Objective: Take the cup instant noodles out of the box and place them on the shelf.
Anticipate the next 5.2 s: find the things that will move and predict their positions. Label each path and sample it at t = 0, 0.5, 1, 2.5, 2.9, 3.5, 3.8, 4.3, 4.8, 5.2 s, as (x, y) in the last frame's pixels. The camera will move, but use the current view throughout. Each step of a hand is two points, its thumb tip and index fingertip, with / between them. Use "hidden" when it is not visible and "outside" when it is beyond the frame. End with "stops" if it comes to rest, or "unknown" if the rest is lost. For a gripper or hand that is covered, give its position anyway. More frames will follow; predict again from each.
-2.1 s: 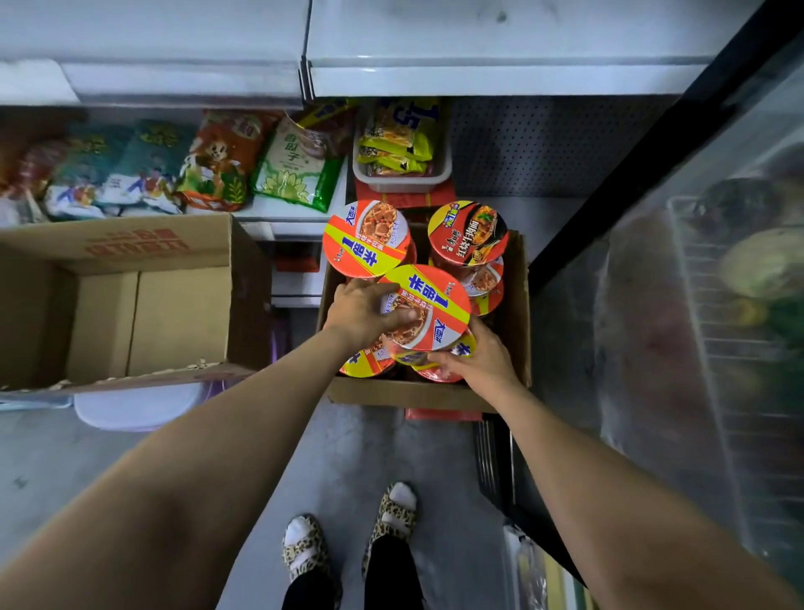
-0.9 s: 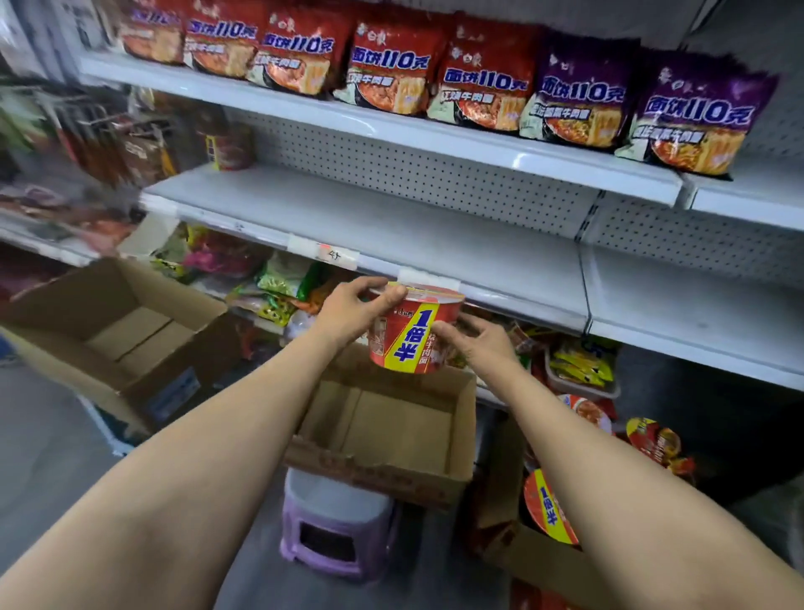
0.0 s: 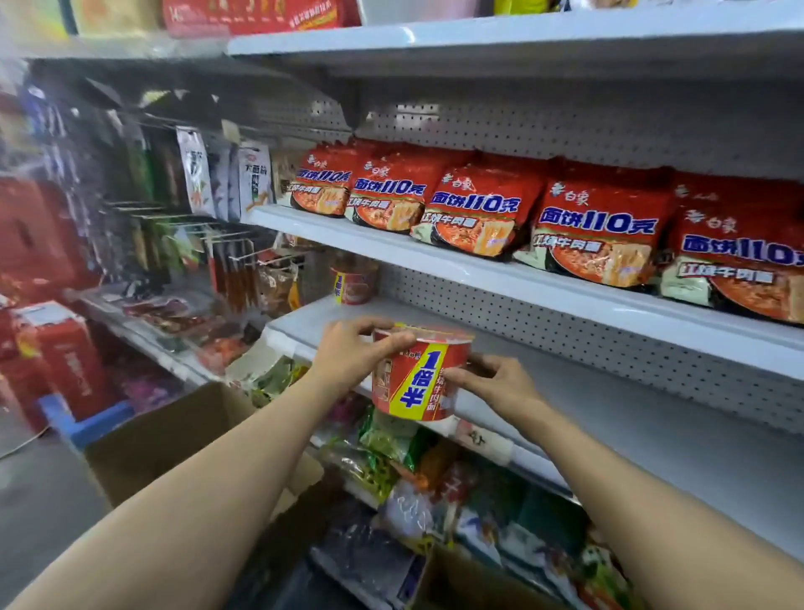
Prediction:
red noodle cup with yellow stripe: (418, 374) (372, 309) (376, 302) (392, 291) (394, 294) (394, 294) (394, 294) hidden hidden hidden
left hand: (414, 334)/(397, 329) (360, 306)/(361, 288) (365, 294)/(367, 280) (389, 292)/(381, 274) (451, 327)/(433, 310) (797, 555)/(725, 481) outside outside outside outside
right hand: (444, 375)/(451, 363) (380, 326)/(390, 316) (385, 310)/(396, 301) (414, 312)/(431, 296) (485, 342)/(502, 313) outside outside outside outside outside

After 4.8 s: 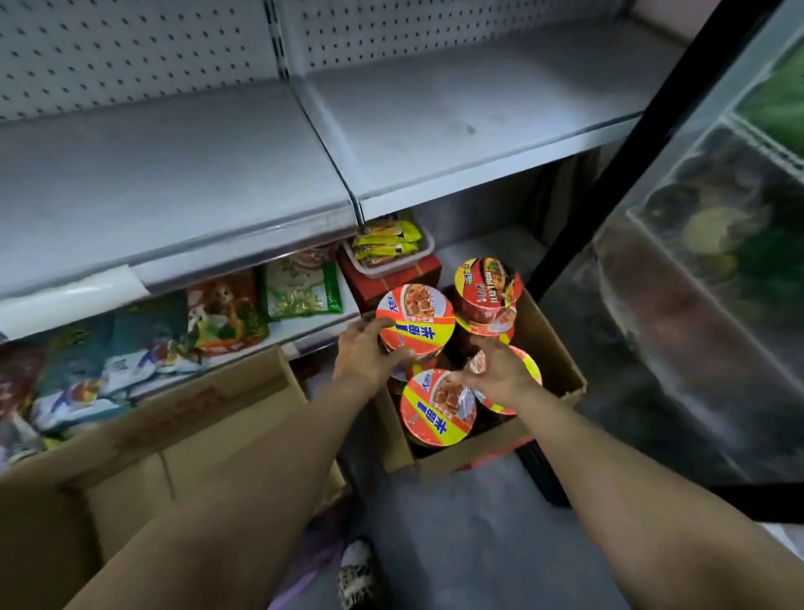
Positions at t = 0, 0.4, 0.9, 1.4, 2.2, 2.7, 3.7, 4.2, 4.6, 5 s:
red noodle cup with yellow stripe: (415, 322) (415, 321) (413, 320) (420, 331) (540, 358) (652, 368) hidden hidden hidden hidden
left hand: (413, 353)/(393, 324) (407, 334)/(391, 315) (409, 320)/(385, 305) (411, 312)/(384, 292) (538, 311)/(461, 289) (761, 274)/(493, 178) unknown
right hand: (449, 377)/(472, 338) (425, 368)/(446, 326) (419, 358)/(441, 317) (434, 320)/(444, 302) (573, 375)/(604, 266) (683, 406)/(724, 223) outside (672, 402)/(685, 160) (595, 402)/(618, 150) (519, 452)/(550, 147)

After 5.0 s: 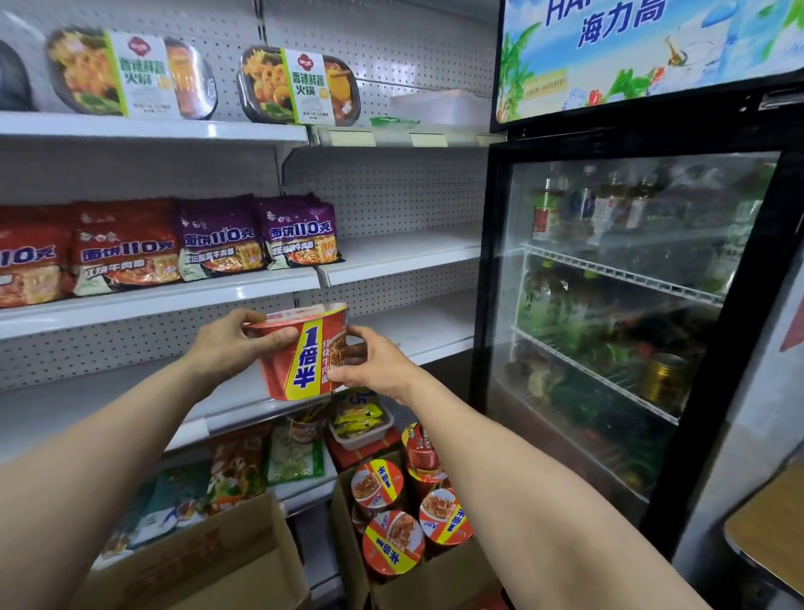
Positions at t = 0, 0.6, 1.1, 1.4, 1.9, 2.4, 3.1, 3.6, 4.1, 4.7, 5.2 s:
red noodle cup with yellow stripe: (303, 352) (66, 418) outside outside outside outside outside outside stops
left hand: (295, 331)/(268, 322) (41, 391)/(29, 393) outside outside outside outside outside outside (261, 383)/(243, 354) (383, 437)/(370, 410) (423, 490)/(414, 473)
right hand: (327, 377)/(343, 332) (92, 436)/(127, 389) outside outside outside outside outside (58, 387)/(78, 355) (308, 376)/(323, 340) (425, 433)/(442, 408) (447, 489)/(461, 478)

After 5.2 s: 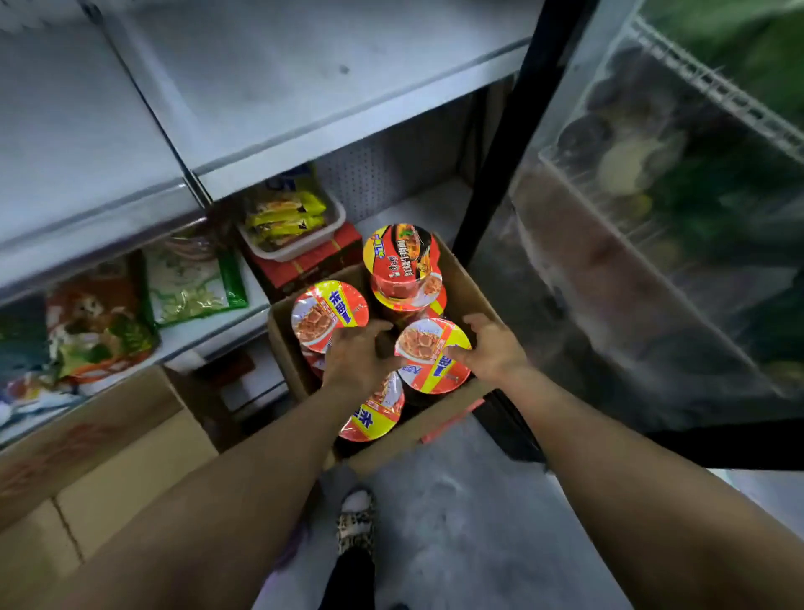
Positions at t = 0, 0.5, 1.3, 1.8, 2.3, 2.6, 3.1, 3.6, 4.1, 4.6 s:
red noodle cup with yellow stripe: (432, 355) (433, 354) (434, 346) (403, 383) (175, 581) outside hidden hidden hidden hidden
left hand: (409, 362)/(391, 328) (424, 355)/(411, 329) (439, 324)/(409, 316) (394, 328)/(359, 321) (114, 548)/(94, 425) unknown
right hand: (444, 352)/(463, 324) (447, 368)/(476, 334) (446, 379)/(475, 318) (429, 370)/(453, 312) (223, 471)/(300, 320) outside/(113, 397) unknown

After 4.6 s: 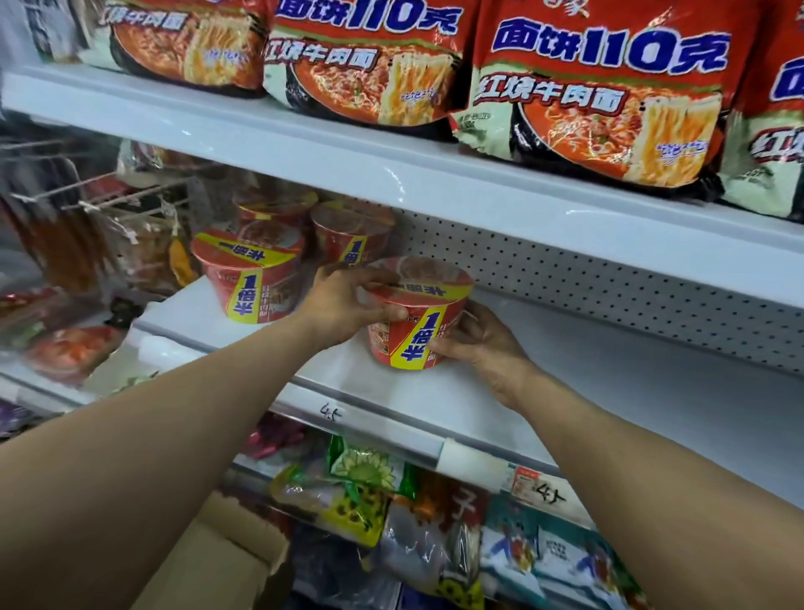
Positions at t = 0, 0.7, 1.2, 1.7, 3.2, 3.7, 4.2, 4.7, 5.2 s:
red noodle cup with yellow stripe: (416, 313) (366, 299) (364, 296) (345, 291) stops
left hand: (419, 311)/(401, 277) (348, 302)/(329, 253) (348, 294)/(336, 256) (591, 394)/(542, 314) outside outside outside outside outside
right hand: (428, 348)/(449, 303) (372, 336)/(392, 293) (406, 333)/(430, 292) (647, 408)/(667, 347) outside outside outside outside outside

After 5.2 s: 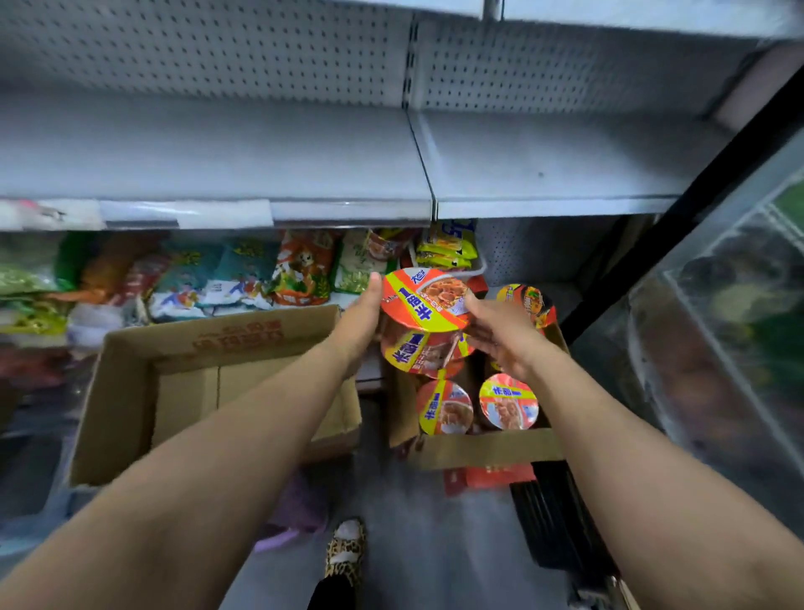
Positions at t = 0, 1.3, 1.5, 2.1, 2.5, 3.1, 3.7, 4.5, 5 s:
red noodle cup with yellow stripe: (425, 314) outside outside outside outside outside outside hidden hidden
left hand: (380, 274)/(407, 297) outside outside outside outside (174, 106)/(129, 84) (467, 222)/(430, 197) (437, 332)/(425, 335) (424, 366)/(408, 369)
right hand: (463, 300)/(462, 309) outside outside/(7, 90) outside/(15, 70) (25, 83)/(52, 52) (284, 114)/(311, 75) (572, 235)/(590, 208) (496, 318)/(499, 331) (464, 339)/(466, 354)

